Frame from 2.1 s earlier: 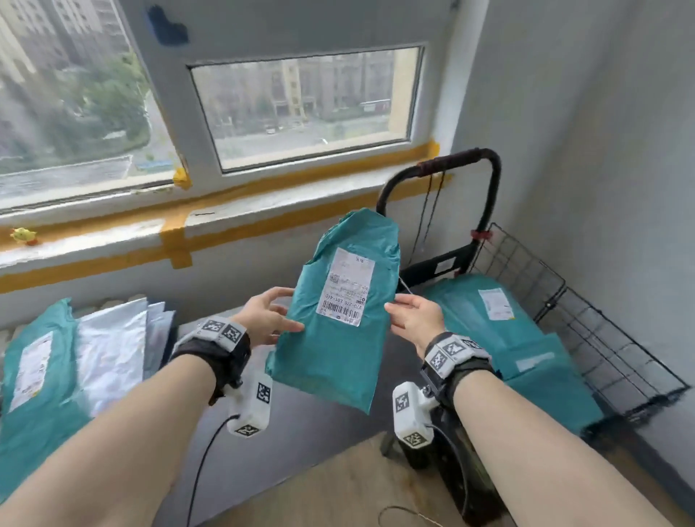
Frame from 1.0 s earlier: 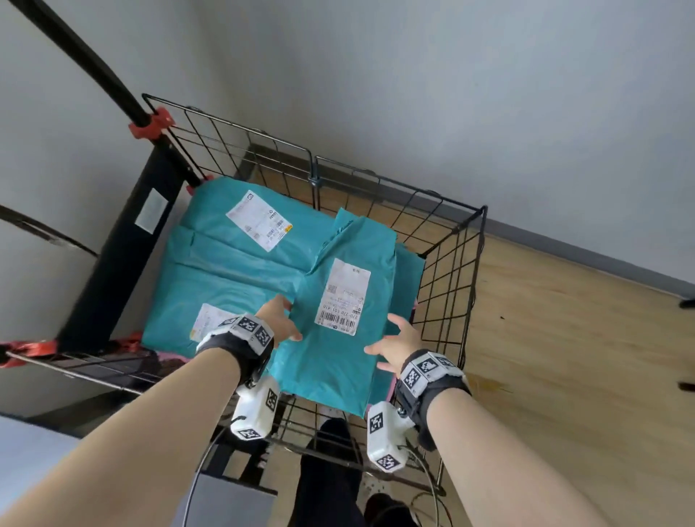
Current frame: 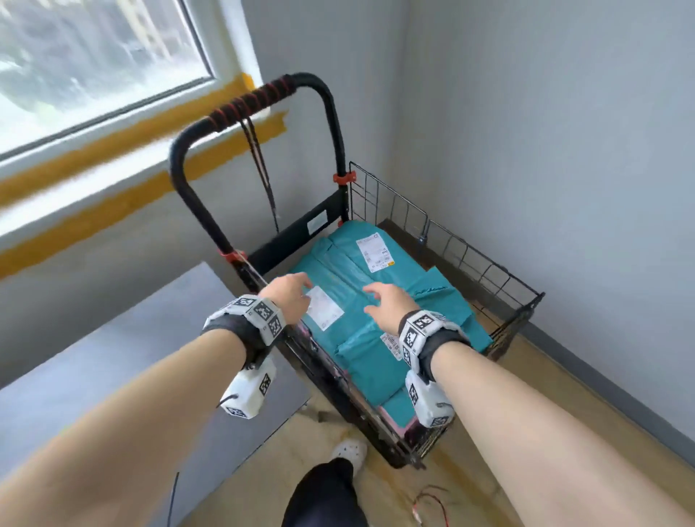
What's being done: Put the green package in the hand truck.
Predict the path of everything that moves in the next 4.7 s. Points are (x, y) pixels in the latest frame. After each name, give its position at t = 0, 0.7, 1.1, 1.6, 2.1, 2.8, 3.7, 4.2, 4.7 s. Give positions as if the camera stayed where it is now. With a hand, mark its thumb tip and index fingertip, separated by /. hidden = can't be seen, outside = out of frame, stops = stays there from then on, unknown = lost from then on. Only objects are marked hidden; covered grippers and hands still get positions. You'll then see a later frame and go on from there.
long flat green package: outside outside outside outside outside outside (355, 280) (370, 252) (373, 260)
left hand: (305, 294)/(309, 285) outside outside outside outside outside (319, 303)/(313, 281) (356, 278)/(342, 261) (365, 278)/(349, 271)
right hand: (366, 307)/(363, 289) (5, 471)/outside outside outside outside (18, 467)/(12, 420) (403, 279)/(391, 256) (402, 243)/(391, 232) (401, 244)/(388, 236)

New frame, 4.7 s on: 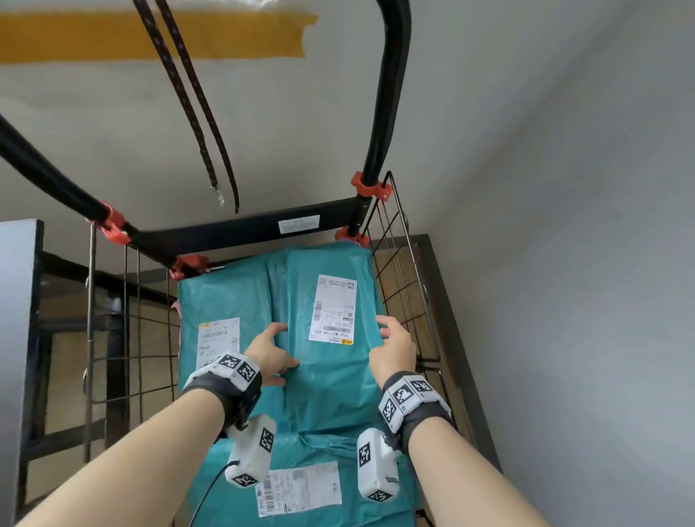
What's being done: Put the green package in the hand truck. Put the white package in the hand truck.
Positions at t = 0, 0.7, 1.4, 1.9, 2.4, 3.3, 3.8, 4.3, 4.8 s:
long flat green package: (331, 337) (358, 300) stops
left hand: (297, 362)/(290, 329) (166, 431)/(170, 401) unknown
right hand: (381, 347)/(374, 317) (281, 396)/(292, 363) unknown

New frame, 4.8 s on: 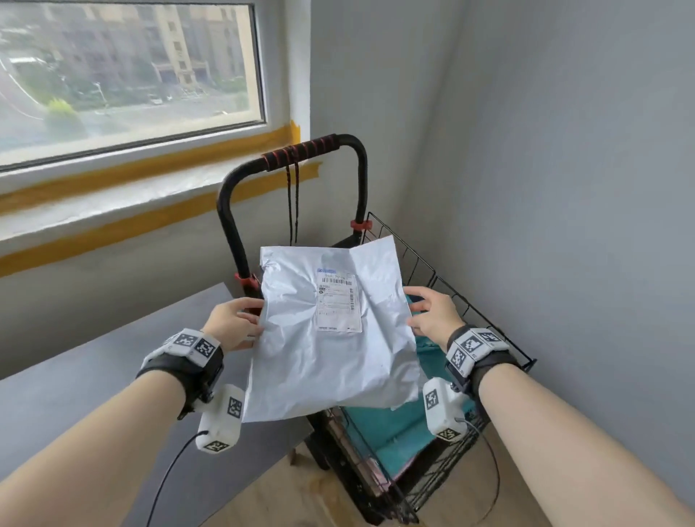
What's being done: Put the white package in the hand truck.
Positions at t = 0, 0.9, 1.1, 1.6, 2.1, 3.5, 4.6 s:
white package with label near top: (332, 329) (359, 312) (354, 314) (358, 316) (358, 298) stops
left hand: (261, 331)/(267, 306) (318, 327)/(309, 319) (316, 325)/(303, 323) (330, 333)/(318, 329) (310, 389)/(306, 378) outside outside
right hand: (410, 326)/(400, 295) (395, 293)/(382, 284) (390, 297)/(376, 290) (390, 302)/(383, 293) (376, 333)/(365, 321) outside outside

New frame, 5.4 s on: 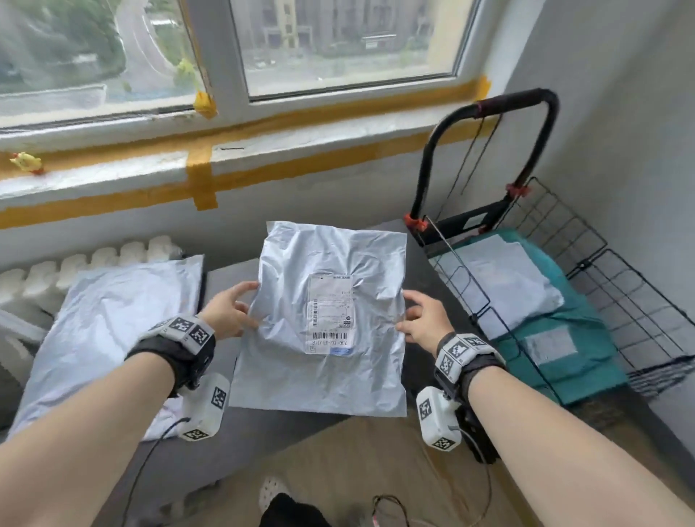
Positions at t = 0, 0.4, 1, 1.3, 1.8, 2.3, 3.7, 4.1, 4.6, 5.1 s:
wrinkled white package with central label: (328, 321) (490, 311) (582, 296) (564, 320) (564, 330) (574, 334) stops
plain white package: (114, 326) (114, 326) (114, 326) (114, 326) (114, 326) (114, 326) (114, 326) (114, 326) (119, 345) (135, 350)
left hand: (258, 327)/(262, 290) (428, 285)/(442, 255) (542, 258)/(564, 247) (532, 282)/(548, 277) (529, 293)/(537, 285) (545, 251)/(551, 246) (82, 399)/(82, 375) (34, 398)/(35, 381) (63, 384)/(66, 366) (75, 370)/(69, 351)
right hand: (397, 329)/(394, 297) (565, 352)/(577, 322) (639, 353)/(649, 337) (615, 374)/(621, 363) (598, 375)/(614, 378) (628, 318)/(631, 311) (232, 337)/(227, 321) (166, 356)/(183, 323) (165, 343)/(191, 332) (188, 333)/(199, 311)

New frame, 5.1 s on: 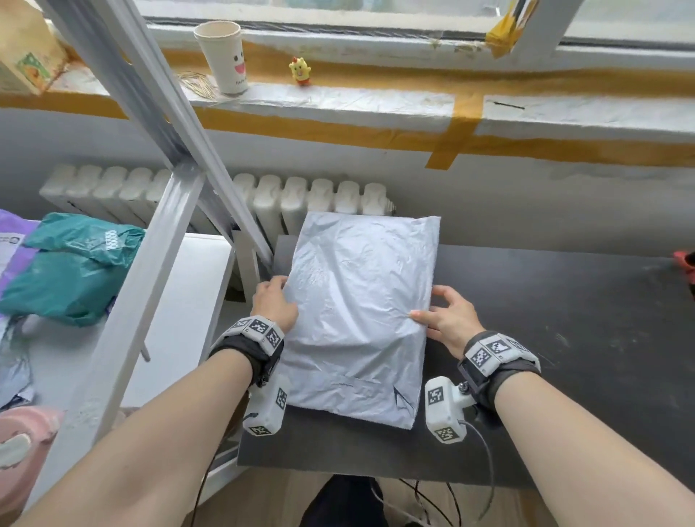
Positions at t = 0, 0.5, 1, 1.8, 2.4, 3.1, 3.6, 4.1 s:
plain white package: (358, 315) (480, 340) outside outside outside outside (675, 467) (675, 467)
left hand: (292, 303)/(286, 279) (418, 333)/(424, 313) outside outside outside outside outside outside
right hand: (410, 317)/(420, 294) (587, 369)/(599, 338) outside outside outside outside outside outside

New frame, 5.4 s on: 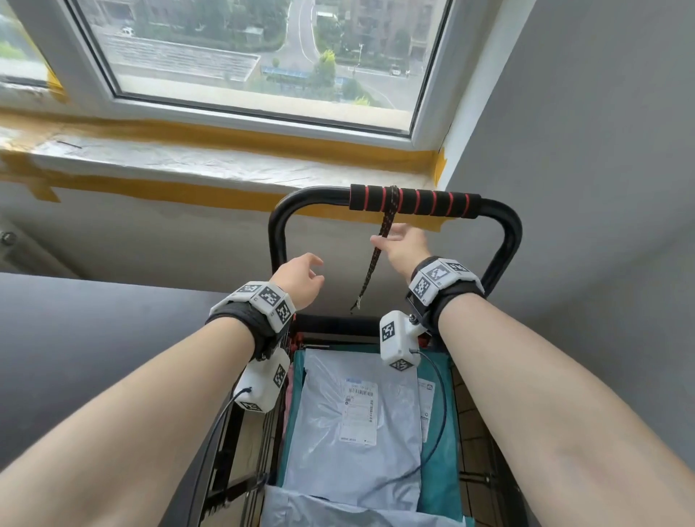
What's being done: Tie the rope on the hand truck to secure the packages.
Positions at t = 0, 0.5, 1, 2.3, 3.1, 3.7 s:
dark braided rope: (380, 241) (393, 282) (417, 357) (466, 410) (431, 366) (415, 316)
left hand: (321, 273)/(320, 260) (331, 277)/(333, 266) (404, 303)/(401, 308) (413, 274)/(411, 279) (411, 267)/(405, 258) (393, 214)/(396, 202)
right hand: (372, 236)/(386, 229) (381, 282)/(378, 290) (389, 394)/(384, 384) (426, 433)/(416, 430) (410, 361)/(409, 347) (405, 344)/(404, 334)

